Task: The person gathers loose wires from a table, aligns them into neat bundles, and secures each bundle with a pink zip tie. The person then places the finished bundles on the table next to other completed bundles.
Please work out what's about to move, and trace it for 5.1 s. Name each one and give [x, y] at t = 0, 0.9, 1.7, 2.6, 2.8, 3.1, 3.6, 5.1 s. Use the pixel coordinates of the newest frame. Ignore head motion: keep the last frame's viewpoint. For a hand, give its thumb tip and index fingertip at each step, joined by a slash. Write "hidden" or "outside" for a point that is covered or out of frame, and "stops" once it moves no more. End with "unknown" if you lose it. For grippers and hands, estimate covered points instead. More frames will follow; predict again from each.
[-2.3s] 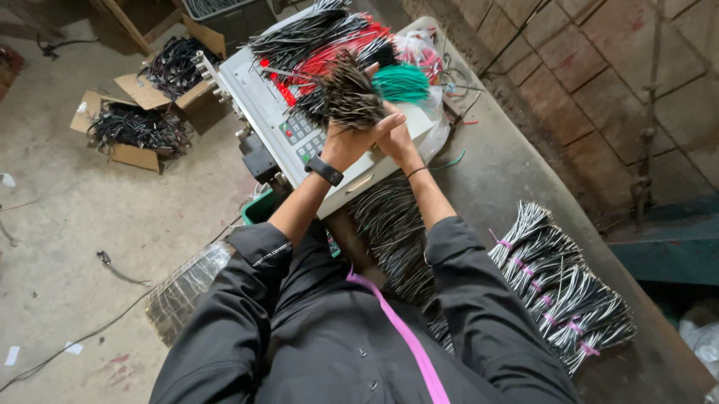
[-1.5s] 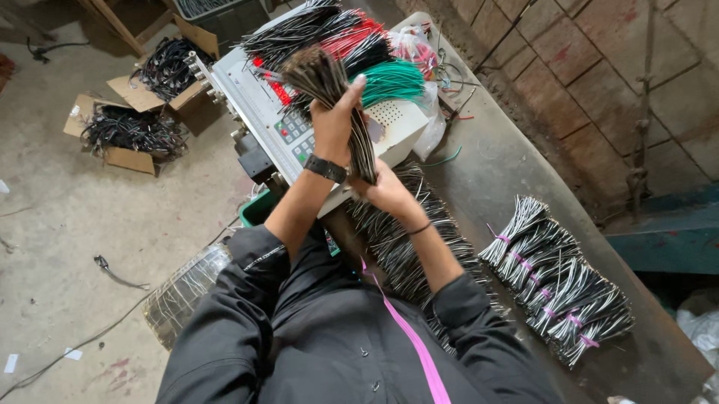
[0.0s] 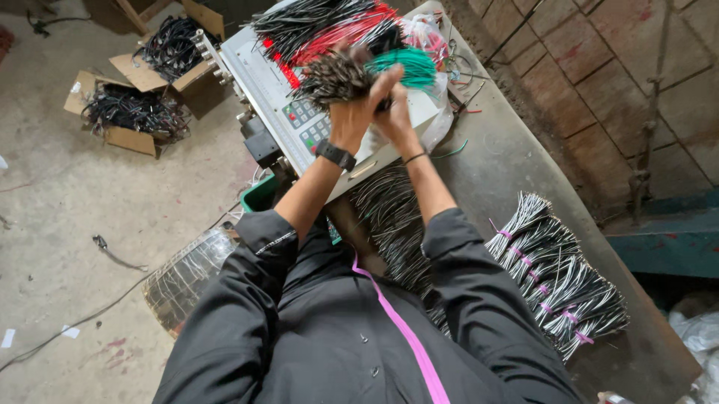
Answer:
black wire bundle: [351, 83] [370, 70] [350, 82] [360, 72] [361, 76] [352, 141] [291, 291] [326, 258]
pink plastic tying ribbon: [404, 330] [404, 330] [404, 330] [404, 330] [404, 330] [404, 330] [404, 330] [375, 304]
left hand: [399, 75]/[368, 62] [408, 76]/[366, 15] [383, 62]/[371, 75] [407, 85]/[389, 92] [403, 83]/[397, 89] [359, 131]/[376, 142] [207, 293]/[285, 265] [335, 275]/[331, 260]
right hand: [362, 83]/[363, 71] [352, 102]/[359, 95] [352, 149]/[355, 142] [360, 85]/[368, 53] [352, 99]/[354, 97] [350, 188]/[355, 160] [335, 284]/[321, 274] [434, 344]/[417, 350]

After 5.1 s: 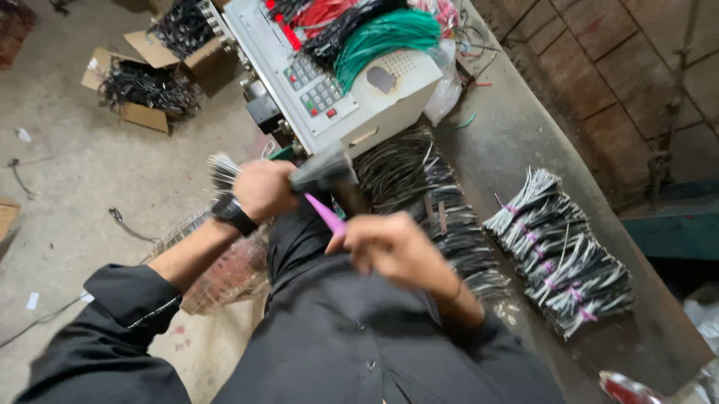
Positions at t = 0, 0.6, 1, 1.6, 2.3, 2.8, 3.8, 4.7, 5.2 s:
black wire bundle: [286, 176] [339, 221] [379, 186] [394, 194] [383, 191] [382, 194] [386, 189] stops
pink plastic tying ribbon: [326, 213] [354, 226] [394, 214] [409, 215] [398, 207] [390, 208] [396, 203] [398, 195] [376, 215]
left hand: [296, 195]/[293, 180] [347, 240]/[345, 226] [396, 202]/[376, 186] [412, 203]/[403, 212] [391, 202]/[388, 203] [372, 183]/[364, 190] [388, 198]/[388, 186] [395, 172]/[392, 191] [417, 213]/[418, 232]
right hand: [376, 244]/[355, 246] [358, 213]/[351, 217] [397, 216]/[387, 216] [407, 207]/[410, 207] [394, 209]/[396, 197] [403, 213]/[407, 214] [391, 199]/[392, 196] [389, 205]/[400, 190] [362, 190]/[371, 197]

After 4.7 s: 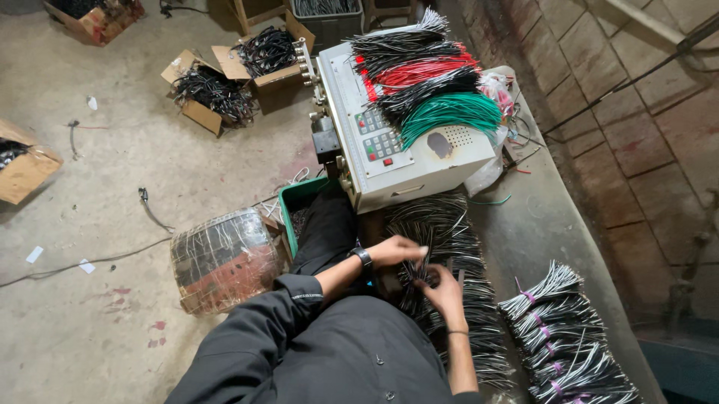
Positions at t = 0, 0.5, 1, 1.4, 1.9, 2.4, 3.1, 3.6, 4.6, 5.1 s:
black wire bundle: [420, 264] [416, 264] [438, 260] [428, 254] [430, 247] [425, 251] stops
pink plastic tying ribbon: [420, 267] [395, 283] [417, 287] [416, 270] [397, 271] [400, 284] [397, 278] [395, 266] [424, 234] [426, 370]
flat metal cutting blade: [449, 267] [449, 267] [449, 267] [449, 267] [449, 267] [448, 272] [418, 288] [415, 293] [475, 270] [454, 275]
left hand: [430, 251]/[421, 267] [443, 298]/[439, 316] [431, 331]/[420, 327] [405, 279]/[403, 287] [381, 243]/[389, 255] [384, 255]/[393, 267] [398, 273]/[404, 281] [395, 260]/[400, 268] [416, 240]/[422, 244] [417, 318]/[450, 346]
right hand: [413, 278]/[426, 266] [392, 258]/[398, 266] [420, 245]/[424, 247] [417, 258]/[439, 239] [421, 260]/[434, 264] [448, 277]/[462, 268] [416, 296]/[413, 301] [417, 298]/[414, 304] [480, 273]/[476, 273] [455, 275]/[464, 277]

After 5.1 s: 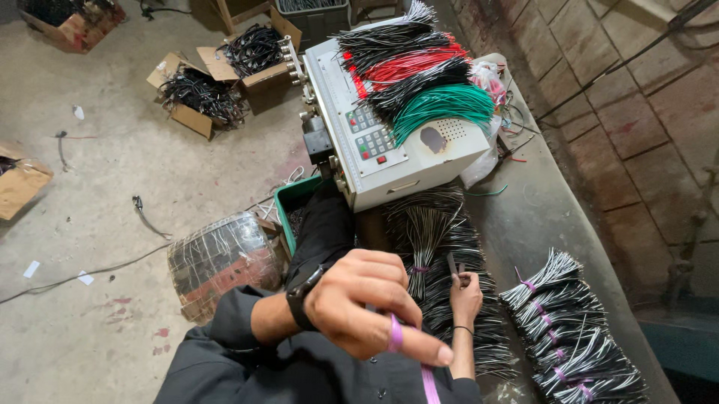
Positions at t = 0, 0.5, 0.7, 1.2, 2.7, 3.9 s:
black wire bundle: [422, 251] [422, 251] [422, 251] [435, 247] [641, 326] [650, 310]
pink plastic tying ribbon: [425, 370] [426, 379] [429, 346] [421, 333] stops
flat metal cutting blade: [453, 268] [449, 270] [467, 272] stops
left hand: [410, 326]/[442, 352] [420, 329]/[438, 344] [340, 256]/[387, 283] [359, 247]/[347, 218] [370, 226]/[362, 208] [357, 226]/[351, 208]
right hand: [453, 269]/[462, 270] [439, 258]/[447, 260] [413, 263]/[435, 257] [419, 255]/[418, 256] [549, 330]/[586, 347] [450, 332]/[473, 349]

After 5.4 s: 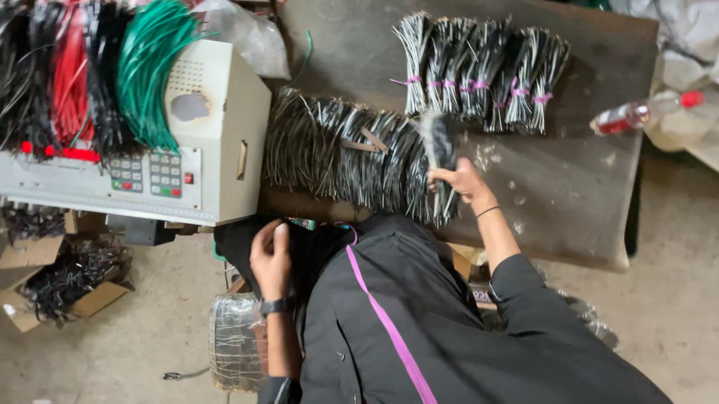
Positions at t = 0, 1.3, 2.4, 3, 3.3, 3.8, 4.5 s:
black wire bundle: [439, 163] outside [41, 19] [56, 74] [41, 81] [177, 102] [55, 2]
left hand: [282, 229]/[277, 223] outside outside outside/[17, 36] outside/[4, 42] [126, 29]/[163, 44] outside
right hand: [430, 174]/[429, 170] [84, 51]/[64, 16] [96, 63]/[76, 34] [180, 118]/[184, 127] [261, 54]/[261, 70] [246, 98]/[264, 126] [154, 69]/[137, 49]

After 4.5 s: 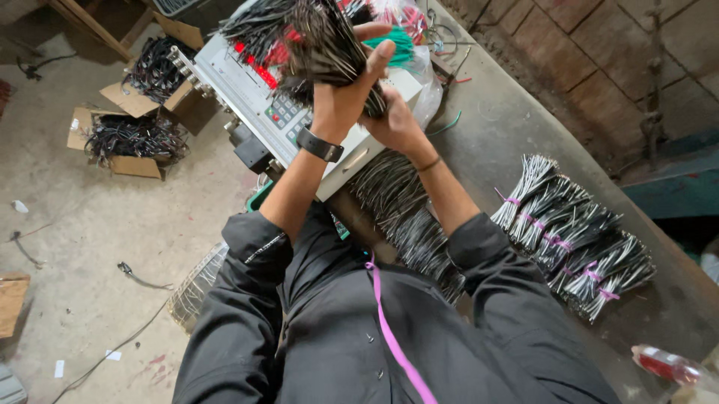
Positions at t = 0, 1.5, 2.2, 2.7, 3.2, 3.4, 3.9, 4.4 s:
black wire bundle: [343, 62] [301, 225] [299, 283] [315, 224] [326, 227] [306, 193] [370, 228] [403, 216]
pink plastic tying ribbon: [389, 334] [389, 334] [419, 300] [394, 249] [373, 207] [338, 229] [388, 235] [411, 244]
left hand: [389, 53]/[381, 35] [273, 244]/[289, 223] [321, 285]/[320, 282] [318, 235]/[328, 205] [327, 234]/[324, 227] [323, 210]/[314, 205] [393, 240]/[383, 225] [421, 220]/[417, 203]
right hand: [351, 114]/[351, 97] [329, 243]/[317, 240] [388, 273]/[382, 287] [350, 216]/[344, 208] [389, 175]/[384, 186] [342, 240]/[340, 233] [388, 246]/[377, 251] [413, 233]/[406, 230]

